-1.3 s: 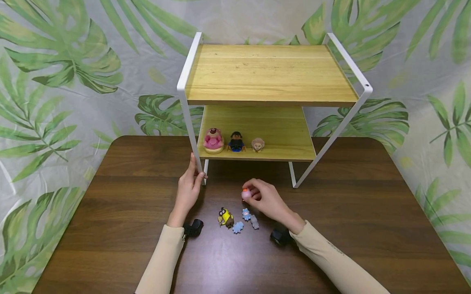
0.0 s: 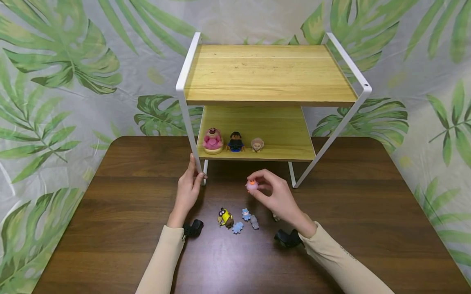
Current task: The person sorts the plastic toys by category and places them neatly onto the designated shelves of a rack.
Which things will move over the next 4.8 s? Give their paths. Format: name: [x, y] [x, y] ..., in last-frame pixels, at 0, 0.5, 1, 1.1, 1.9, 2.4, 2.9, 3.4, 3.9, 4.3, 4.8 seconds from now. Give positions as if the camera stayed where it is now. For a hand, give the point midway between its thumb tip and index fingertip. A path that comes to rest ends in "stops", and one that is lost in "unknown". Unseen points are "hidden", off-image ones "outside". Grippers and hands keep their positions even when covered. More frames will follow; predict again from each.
small round pink toy: [252, 185] [256, 179] [262, 173] [263, 171] [273, 155] [274, 149] stops
right hand: [252, 185] [257, 179] [263, 172] [264, 170] [274, 155] [275, 148] [274, 145] [274, 144] [273, 144] [274, 144] [278, 145]

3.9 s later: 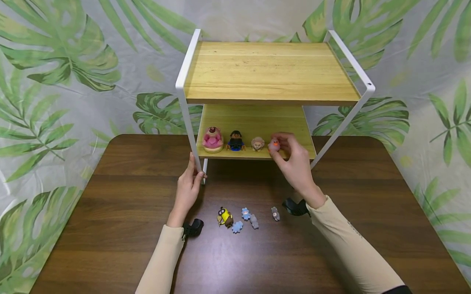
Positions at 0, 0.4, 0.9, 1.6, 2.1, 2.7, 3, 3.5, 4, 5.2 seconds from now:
right hand: [274, 143] [274, 143] [279, 144] [287, 153] [282, 164] [279, 179] [278, 184] [274, 194] [273, 202] [274, 206]

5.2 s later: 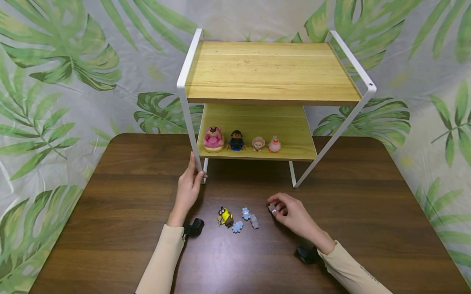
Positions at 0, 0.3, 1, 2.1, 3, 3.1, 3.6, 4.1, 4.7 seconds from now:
small gray animal figurine: [273, 210] [274, 204] [272, 197] [277, 188] [284, 177] [285, 176] [289, 169] [292, 161] [294, 153]
right hand: [274, 207] [275, 202] [273, 195] [277, 187] [285, 176] [286, 174] [290, 168] [293, 159] [294, 151]

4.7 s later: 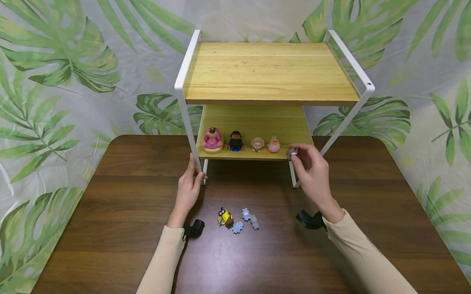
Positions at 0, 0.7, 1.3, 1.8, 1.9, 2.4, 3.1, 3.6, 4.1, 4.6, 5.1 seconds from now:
right hand: [293, 151] [294, 145] [293, 143] [294, 144] [294, 144] [296, 143] [301, 146] [289, 158] [272, 173] [256, 186] [243, 198]

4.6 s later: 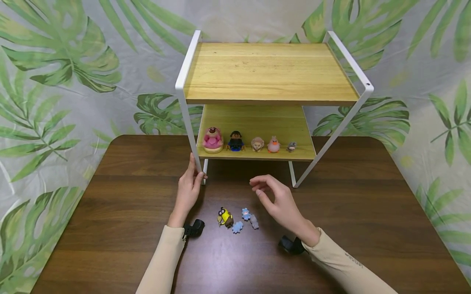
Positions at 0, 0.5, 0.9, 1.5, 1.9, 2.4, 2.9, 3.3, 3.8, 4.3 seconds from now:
yellow minion figurine: [225, 216] [225, 216] [225, 216] [225, 216] [225, 217] [225, 218] [227, 212] [228, 210] [230, 204] [233, 196]
right hand: [256, 186] [243, 197] [232, 206] [227, 213] [225, 214] [225, 217] [226, 212] [227, 210] [229, 204] [232, 196]

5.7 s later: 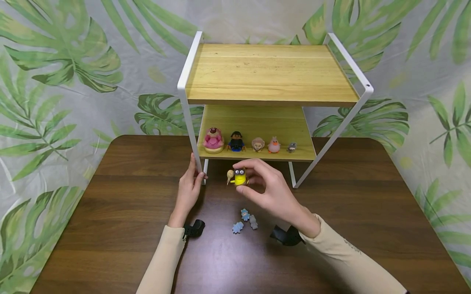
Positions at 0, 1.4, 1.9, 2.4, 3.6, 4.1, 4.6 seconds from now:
yellow minion figurine: [240, 176] [242, 150] [241, 135] [237, 117] [217, 74] [210, 71] [206, 69]
right hand: [238, 178] [241, 153] [240, 137] [236, 120] [215, 75] [209, 71] [204, 70]

